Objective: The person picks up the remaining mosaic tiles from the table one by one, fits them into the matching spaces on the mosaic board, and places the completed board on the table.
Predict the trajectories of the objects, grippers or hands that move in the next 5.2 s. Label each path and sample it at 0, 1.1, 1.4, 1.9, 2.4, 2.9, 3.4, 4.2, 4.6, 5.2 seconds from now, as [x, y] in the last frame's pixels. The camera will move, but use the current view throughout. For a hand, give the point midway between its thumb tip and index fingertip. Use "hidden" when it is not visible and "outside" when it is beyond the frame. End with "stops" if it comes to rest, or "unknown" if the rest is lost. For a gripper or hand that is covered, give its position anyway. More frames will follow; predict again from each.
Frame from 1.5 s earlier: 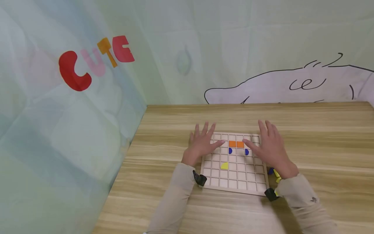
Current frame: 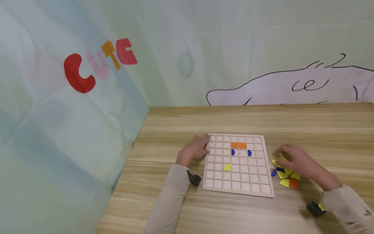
yellow quarter-circle tile: [276, 163] [276, 163] [274, 162] [267, 158] [252, 160] [238, 166] [229, 174] stops
right hand: [265, 158] [269, 164] [268, 164] [261, 161] [247, 162] [233, 167] [223, 175] stops

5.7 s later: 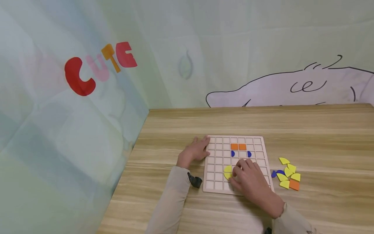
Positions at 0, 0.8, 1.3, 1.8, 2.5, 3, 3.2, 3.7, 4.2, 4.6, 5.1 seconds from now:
yellow quarter-circle tile: [284, 161] [284, 161] [284, 161] [284, 160] [281, 158] [269, 158] [264, 159] [253, 161] [247, 163] [242, 168] [238, 169]
right hand: [225, 176] [255, 163] [273, 163] [275, 162] [272, 159] [260, 159] [256, 159] [245, 162] [239, 164] [234, 169] [230, 170]

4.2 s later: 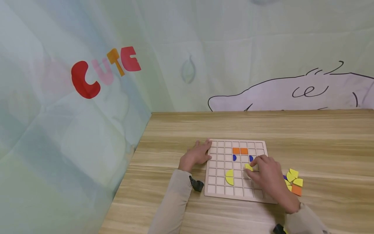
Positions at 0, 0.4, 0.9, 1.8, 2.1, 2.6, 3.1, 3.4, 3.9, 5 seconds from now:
yellow quarter-circle tile: [249, 167] [244, 172] [240, 173] stops
right hand: [240, 168] [235, 172] [231, 173] [231, 173] [231, 173] [233, 172] [246, 168] [259, 174] [276, 181] [275, 183]

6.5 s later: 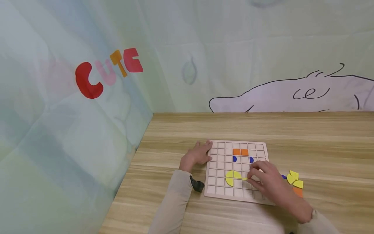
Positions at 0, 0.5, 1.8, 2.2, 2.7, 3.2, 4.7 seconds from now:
yellow quarter-circle tile: [244, 179] [239, 183] stops
yellow quarter-circle tile: [290, 179] [290, 179] [290, 179] [290, 179] [290, 179] [290, 178] [276, 165]
right hand: [240, 180] [233, 183] [234, 183] [249, 178] [271, 178] [277, 179] [268, 165]

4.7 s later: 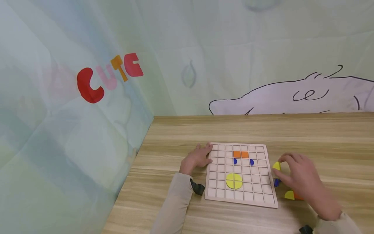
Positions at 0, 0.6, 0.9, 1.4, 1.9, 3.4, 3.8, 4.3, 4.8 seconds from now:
yellow quarter-circle tile: [276, 167] [258, 169] [252, 171] [247, 176] [247, 175] [247, 178] stops
right hand: [268, 166] [249, 169] [243, 170] [237, 176] [237, 176] [239, 178] [240, 178] [256, 173] [287, 173]

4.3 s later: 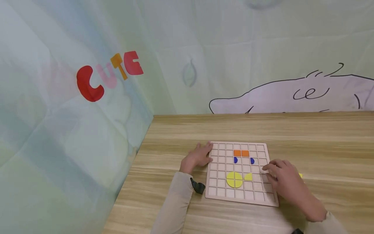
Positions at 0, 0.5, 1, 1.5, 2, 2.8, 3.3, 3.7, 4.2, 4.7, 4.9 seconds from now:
yellow quarter-circle tile: [300, 175] [300, 175] [298, 173] [299, 173] [298, 174] [286, 164] [265, 171] [250, 182] stops
right hand: [256, 172] [287, 172] [290, 175] [289, 174] [291, 176] [279, 166] [258, 173] [244, 184] stops

